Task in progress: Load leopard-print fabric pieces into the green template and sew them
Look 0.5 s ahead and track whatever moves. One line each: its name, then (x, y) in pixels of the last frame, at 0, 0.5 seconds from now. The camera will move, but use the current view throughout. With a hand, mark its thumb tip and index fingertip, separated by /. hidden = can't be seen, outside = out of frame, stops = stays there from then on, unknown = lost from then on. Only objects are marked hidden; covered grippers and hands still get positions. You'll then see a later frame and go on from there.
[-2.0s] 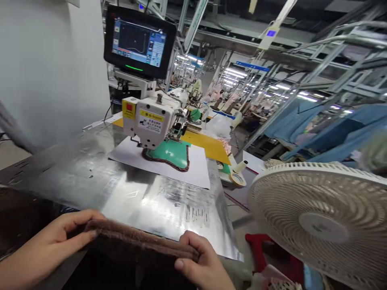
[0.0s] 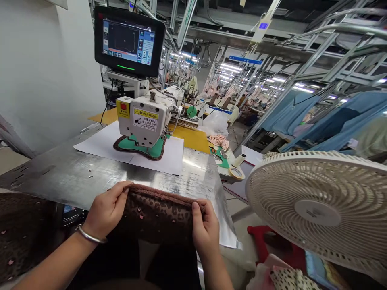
right hand: (195, 203)/(191, 209) (190, 202)/(187, 202)

